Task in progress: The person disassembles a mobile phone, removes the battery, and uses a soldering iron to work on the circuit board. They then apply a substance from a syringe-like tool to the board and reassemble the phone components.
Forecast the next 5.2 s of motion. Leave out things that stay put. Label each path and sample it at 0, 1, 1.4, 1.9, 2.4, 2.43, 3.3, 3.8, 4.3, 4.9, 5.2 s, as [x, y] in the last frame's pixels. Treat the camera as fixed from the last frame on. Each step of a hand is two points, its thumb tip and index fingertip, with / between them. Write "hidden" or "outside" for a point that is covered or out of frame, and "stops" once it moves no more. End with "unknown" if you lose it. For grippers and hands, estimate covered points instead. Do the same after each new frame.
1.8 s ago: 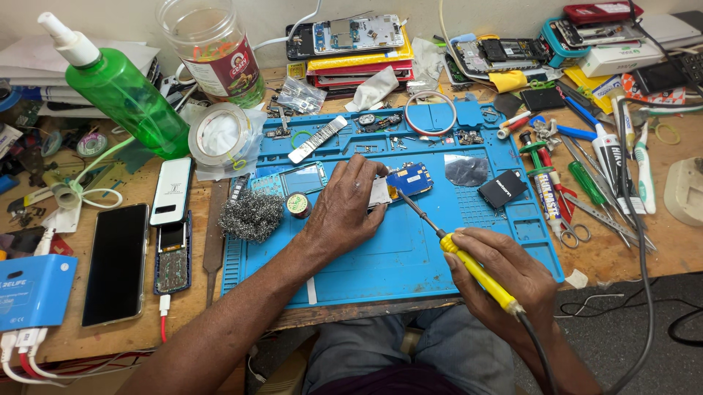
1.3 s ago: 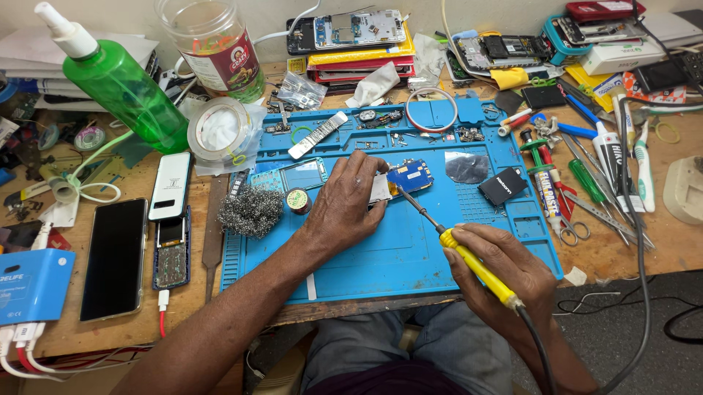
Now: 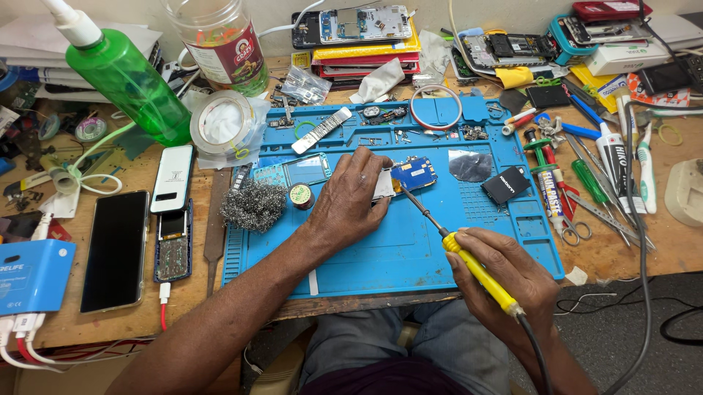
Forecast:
yellow-handled soldering iron: [466, 259] [480, 253] [473, 257] [470, 255] stops
right hand: [449, 256]/[458, 234] [461, 247]/[472, 227] [458, 255]/[466, 236] stops

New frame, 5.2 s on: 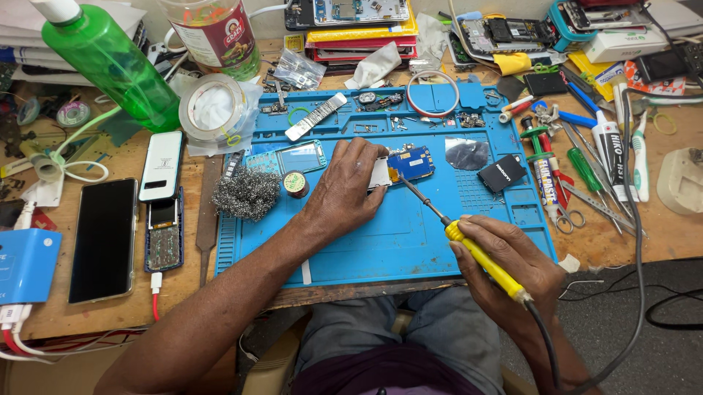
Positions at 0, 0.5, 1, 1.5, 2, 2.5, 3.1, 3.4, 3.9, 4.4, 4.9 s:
yellow-handled soldering iron: [468, 245] [466, 243] [465, 244] [464, 245] [464, 245] [463, 245] [464, 247] [465, 248] [477, 249] [523, 250] [480, 265]
small silver-backed LCD screen: [379, 173] [380, 173] [380, 174] [381, 173] [381, 172] [381, 173] [380, 172] [380, 172] [377, 173] [339, 180] [312, 177]
left hand: [383, 190]/[384, 156] [383, 190]/[385, 156] [382, 190]/[384, 155] [383, 190]/[384, 156] [383, 189]/[385, 155] [383, 189]/[385, 156] [382, 189]/[384, 155] [382, 188]/[384, 154] [382, 188]/[380, 154] [353, 198]/[348, 156] [383, 197]/[387, 161]
right hand: [454, 246]/[462, 224] [452, 245]/[460, 223] [450, 245]/[461, 222] [448, 248]/[458, 225] [449, 247]/[459, 224] [448, 247]/[459, 225] [449, 249]/[459, 225] [450, 248]/[459, 225] [461, 245]/[474, 225] [507, 243]/[521, 225] [463, 261]/[474, 242]

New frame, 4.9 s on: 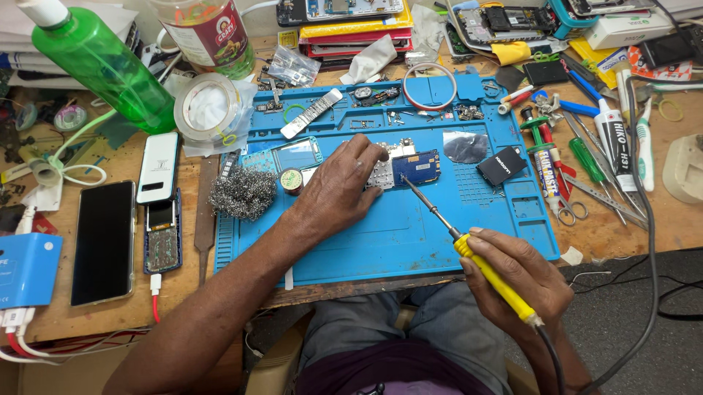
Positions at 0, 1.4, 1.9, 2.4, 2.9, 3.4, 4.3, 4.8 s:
yellow-handled soldering iron: [478, 261] [465, 258] [464, 259] [465, 260] [467, 261] [464, 256] outside outside
blue phone circuit board: [403, 170] [401, 169] [401, 169] [401, 170] [401, 169] [401, 168] [410, 174] [396, 127]
white keypad dome sheet: [381, 173] [379, 174] [379, 174] [379, 174] [379, 174] [379, 174] [391, 178] [386, 158]
right hand: [461, 258]/[471, 239] [451, 258]/[459, 239] [452, 259]/[460, 240] [453, 258]/[462, 240] [454, 261]/[463, 241] [452, 257]/[462, 236] outside outside

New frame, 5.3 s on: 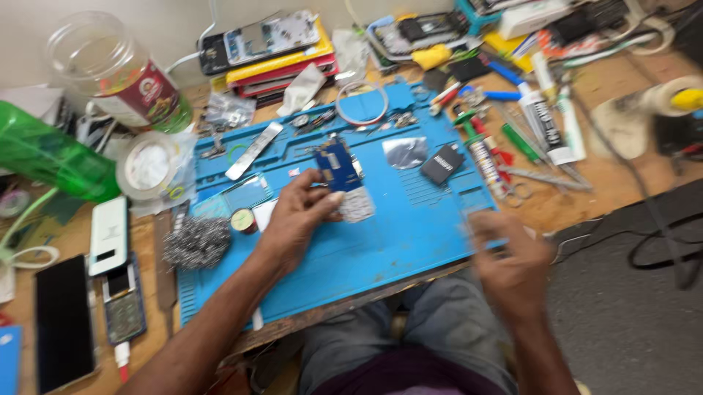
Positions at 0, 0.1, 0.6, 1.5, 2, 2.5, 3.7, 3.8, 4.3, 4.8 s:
blue phone circuit board: [343, 178] [352, 175] [349, 219] stops
white keypad dome sheet: [355, 204] [368, 202] [368, 222] stops
left hand: [343, 192]/[342, 176] [349, 198]/[347, 180] [345, 242]/[352, 201] [351, 248]/[356, 211] stops
right hand: [488, 221]/[495, 211] [423, 231]/[428, 206] [381, 220]/[373, 207] [399, 245]/[380, 233] [400, 244]/[379, 233] [396, 242]/[379, 231] [403, 245]/[381, 229] [402, 249]/[380, 230] [387, 243]/[380, 230] [385, 241]/[380, 230]

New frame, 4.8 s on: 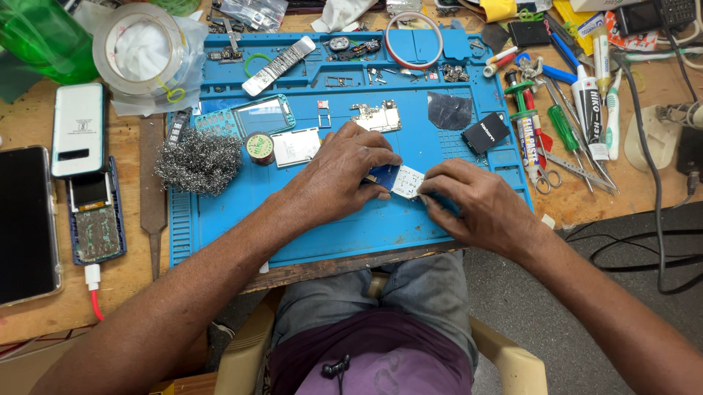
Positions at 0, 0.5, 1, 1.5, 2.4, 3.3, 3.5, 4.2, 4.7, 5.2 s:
blue phone circuit board: [392, 178] [391, 177] [393, 180] [394, 180] [396, 179] [401, 174] [400, 175] [402, 163] [410, 177] [408, 187]
white keypad dome sheet: [408, 182] [408, 182] [412, 178] [421, 166] [422, 160] hidden hidden hidden hidden hidden
left hand: [386, 203]/[399, 164] [390, 203]/[398, 164] [389, 203]/[401, 164] [389, 202]/[400, 164] [386, 196]/[403, 159] [392, 195]/[406, 159] [391, 196]/[403, 161] [393, 184]/[403, 148] [404, 151]/[409, 154] [385, 198]/[405, 154]
right hand: [428, 204]/[425, 190] [422, 204]/[424, 191] [425, 189]/[431, 184] [438, 170]/[438, 170] [447, 150]/[443, 150] outside outside outside [452, 165]/[447, 150] [447, 196]/[443, 181]

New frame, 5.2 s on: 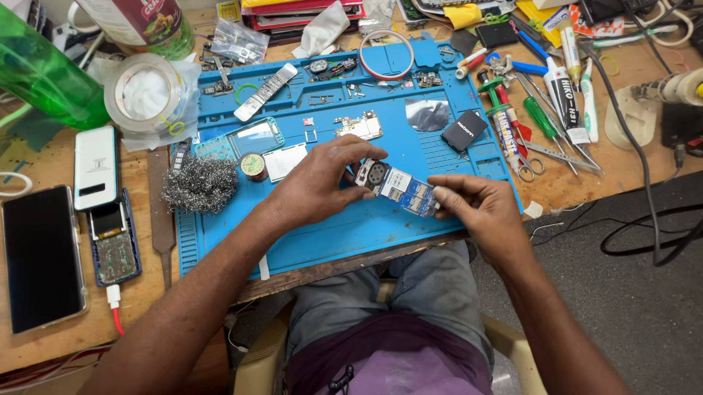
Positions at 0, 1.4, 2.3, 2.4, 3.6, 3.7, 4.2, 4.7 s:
blue phone circuit board: [398, 188] [377, 193] stops
left hand: [375, 200]/[388, 157] [375, 163]/[382, 146] [374, 164]/[381, 148] [373, 166]/[381, 149] [377, 168]/[384, 152] stops
right hand: [437, 193]/[432, 179] [394, 203]/[388, 190] [390, 203]/[392, 191] [391, 198]/[394, 188] [393, 199]/[394, 186] [397, 197]/[394, 184] [397, 203]/[393, 193] [396, 195]/[397, 184]

